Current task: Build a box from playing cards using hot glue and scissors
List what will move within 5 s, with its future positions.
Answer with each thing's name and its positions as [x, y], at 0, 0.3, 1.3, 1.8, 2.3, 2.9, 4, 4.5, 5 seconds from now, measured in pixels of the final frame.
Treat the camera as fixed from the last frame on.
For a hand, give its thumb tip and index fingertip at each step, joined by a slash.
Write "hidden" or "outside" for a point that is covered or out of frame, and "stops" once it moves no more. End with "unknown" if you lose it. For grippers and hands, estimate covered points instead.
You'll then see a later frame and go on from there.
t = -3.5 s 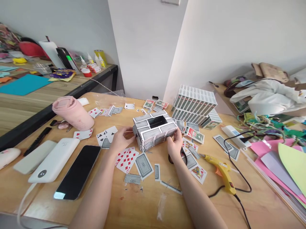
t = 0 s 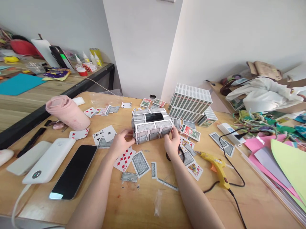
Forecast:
playing-card box with top opening: [152, 126] [150, 124] [150, 122] [149, 122] [149, 122] stops
right hand: [168, 136]/[170, 126] [165, 135]/[169, 126] [156, 135]/[161, 128] [155, 134]/[159, 129] [154, 134]/[159, 129] [155, 133]/[157, 129] [154, 136]/[154, 133] [160, 131]/[166, 126] [158, 131]/[166, 127]

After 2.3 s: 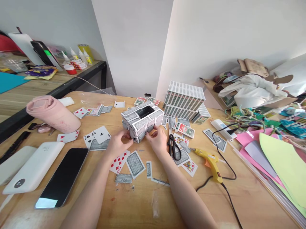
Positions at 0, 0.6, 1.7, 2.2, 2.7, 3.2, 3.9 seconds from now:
left hand: [133, 139]/[131, 136] [132, 139]/[131, 136] [127, 138]/[127, 134] [127, 137]/[126, 133] [126, 138]/[125, 133] stops
right hand: [149, 133]/[153, 128] [150, 132]/[152, 129] [148, 135]/[148, 132] [154, 130]/[161, 125] stops

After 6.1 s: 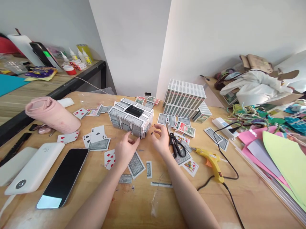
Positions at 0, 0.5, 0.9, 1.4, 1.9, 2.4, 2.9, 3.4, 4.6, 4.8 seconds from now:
left hand: [139, 138]/[131, 132] [140, 138]/[133, 132] [139, 138]/[133, 131] [138, 137]/[132, 130] [139, 137]/[133, 131] [138, 137]/[134, 132] [137, 136]/[133, 131] [137, 135]/[131, 130] [135, 133]/[133, 130] [135, 133]/[133, 130]
right hand: [154, 135]/[154, 127] [147, 135]/[149, 128] [146, 135]/[147, 127] [146, 135]/[147, 127] [145, 134]/[147, 129] [145, 135]/[147, 129] [145, 134]/[147, 129] [145, 134]/[146, 129] [145, 135]/[147, 131] [145, 135]/[147, 132]

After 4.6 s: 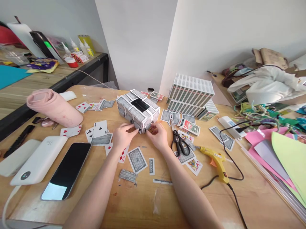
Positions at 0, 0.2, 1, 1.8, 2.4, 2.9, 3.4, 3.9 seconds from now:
playing-card box with top opening: [138, 111] [138, 111] [140, 112] [143, 117] [141, 115] [143, 112] [141, 124] [141, 125]
left hand: [137, 129]/[136, 126] [137, 129]/[136, 126] [137, 131]/[136, 127] [128, 131]/[129, 124] [129, 134]/[115, 116] [151, 126]/[152, 114] [124, 133]/[134, 126] [147, 114]/[156, 104]
right hand: [148, 131]/[150, 128] [148, 131]/[150, 129] [148, 132]/[149, 130] [166, 127]/[159, 132] [164, 126]/[158, 131] [174, 121]/[166, 127] [191, 116]/[184, 120] [221, 133]/[219, 140]

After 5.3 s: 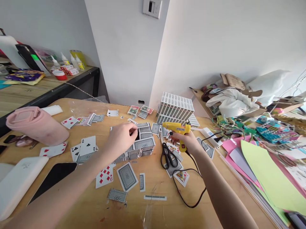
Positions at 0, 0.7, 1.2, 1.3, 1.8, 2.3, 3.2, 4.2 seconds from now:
playing-card box with top opening: [133, 142] [131, 138] [141, 132] [141, 132] [139, 133] stops
yellow hot glue gun: [179, 131] [180, 139] [183, 152] [182, 153] [168, 149] [156, 147] [153, 148] [159, 151]
left hand: [137, 130]/[136, 133] [146, 136]/[135, 143] [139, 133]/[142, 131] [136, 148]/[140, 144] [133, 154]/[136, 154] [133, 156]/[136, 156] [134, 155]/[132, 162] [134, 156]/[133, 162]
right hand: [173, 135]/[172, 135] [174, 143]/[172, 142] [177, 156]/[173, 153] [175, 158]/[172, 155] [164, 158]/[162, 158] [156, 156]/[154, 157] [154, 156]/[159, 156] [161, 156]/[163, 156]

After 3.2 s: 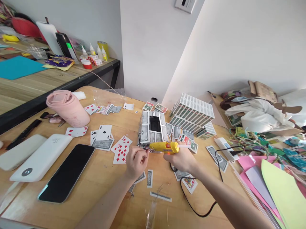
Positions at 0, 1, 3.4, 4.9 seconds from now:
yellow hot glue gun: [167, 148] [172, 152] [180, 144] [178, 145]
left hand: [147, 151]/[145, 157] [147, 151]/[146, 157] [157, 151]/[158, 153] [156, 151]/[158, 152]
right hand: [168, 156]/[173, 157] [174, 158]/[177, 158] [181, 151]/[184, 153] [172, 152]/[171, 153]

